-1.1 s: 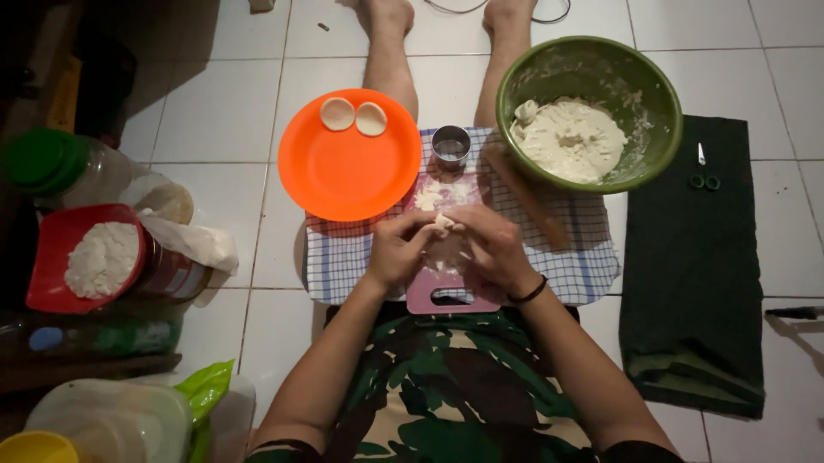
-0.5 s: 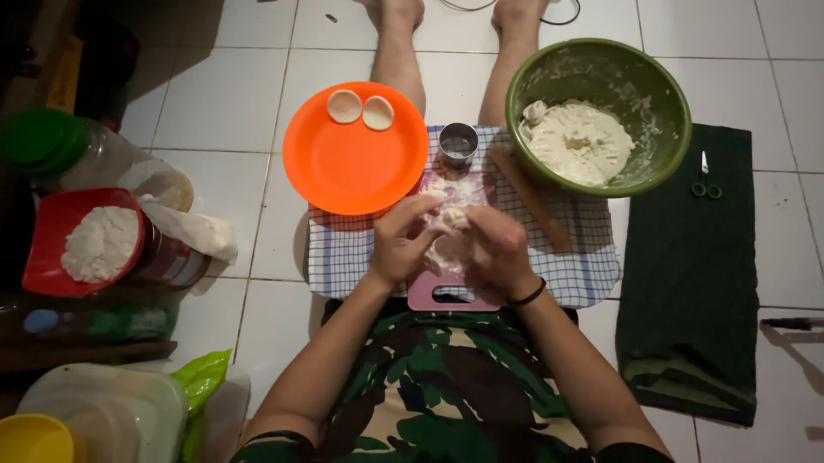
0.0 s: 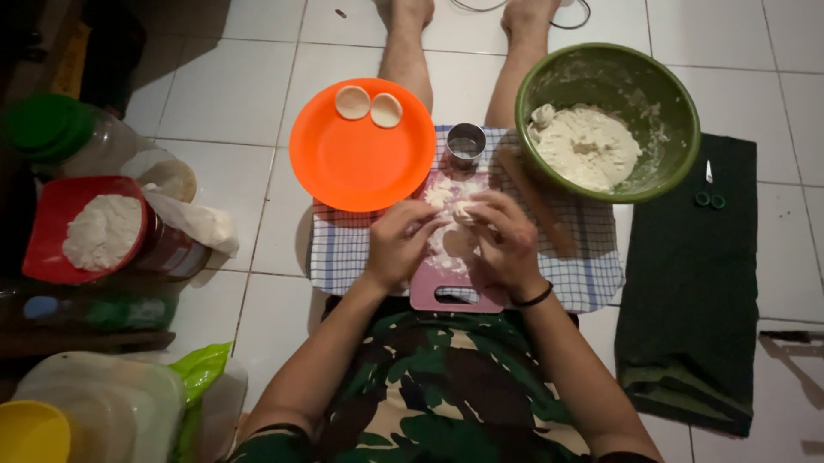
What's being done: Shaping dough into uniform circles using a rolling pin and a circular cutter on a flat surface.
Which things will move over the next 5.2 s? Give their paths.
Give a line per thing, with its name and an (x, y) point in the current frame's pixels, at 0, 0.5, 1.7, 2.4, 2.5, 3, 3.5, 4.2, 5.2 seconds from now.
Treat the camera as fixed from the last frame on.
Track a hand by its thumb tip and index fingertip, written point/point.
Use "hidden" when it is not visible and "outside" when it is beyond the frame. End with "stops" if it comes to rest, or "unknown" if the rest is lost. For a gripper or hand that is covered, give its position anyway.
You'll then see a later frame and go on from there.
clear plastic bag of dough: (198, 221) (198, 221) (267, 202) (453, 213) (454, 214) (385, 241) (365, 255) (360, 256) (377, 252)
left hand: (447, 222)/(441, 209) (242, 242)/(215, 250) (244, 196)/(239, 197) (434, 209)/(427, 217) (435, 213)/(431, 211) (397, 245)/(383, 225) (371, 259)/(368, 245) (359, 251)/(365, 235) (382, 284)/(379, 223)
right hand: (469, 221)/(462, 209) (463, 215)/(461, 204) (466, 214)/(473, 185) (440, 258)/(461, 210) (442, 250)/(459, 213) (411, 260)/(404, 233) (386, 232)/(361, 220) (404, 237)/(399, 230) (403, 256)/(401, 253)

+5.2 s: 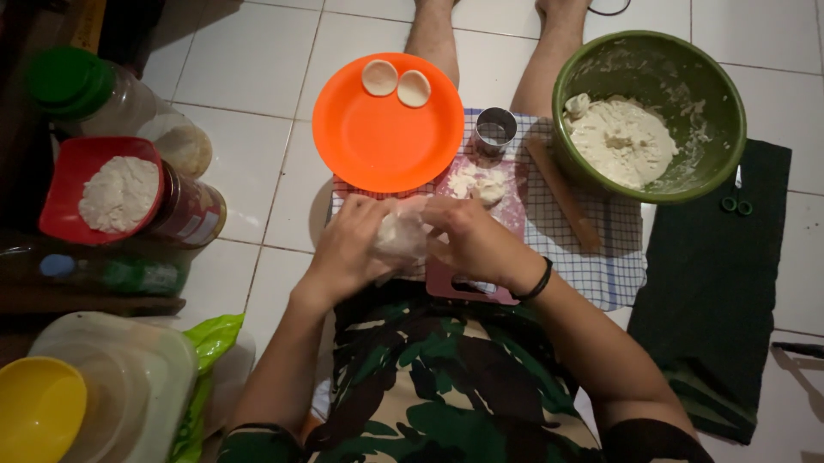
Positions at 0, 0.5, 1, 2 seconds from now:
left hand: (395, 270)/(398, 207) (402, 258)/(395, 182) (383, 251)/(399, 177) (413, 249)/(392, 200)
right hand: (423, 242)/(423, 239) (410, 239)/(409, 227) (401, 254)/(399, 224) (420, 210)/(414, 194)

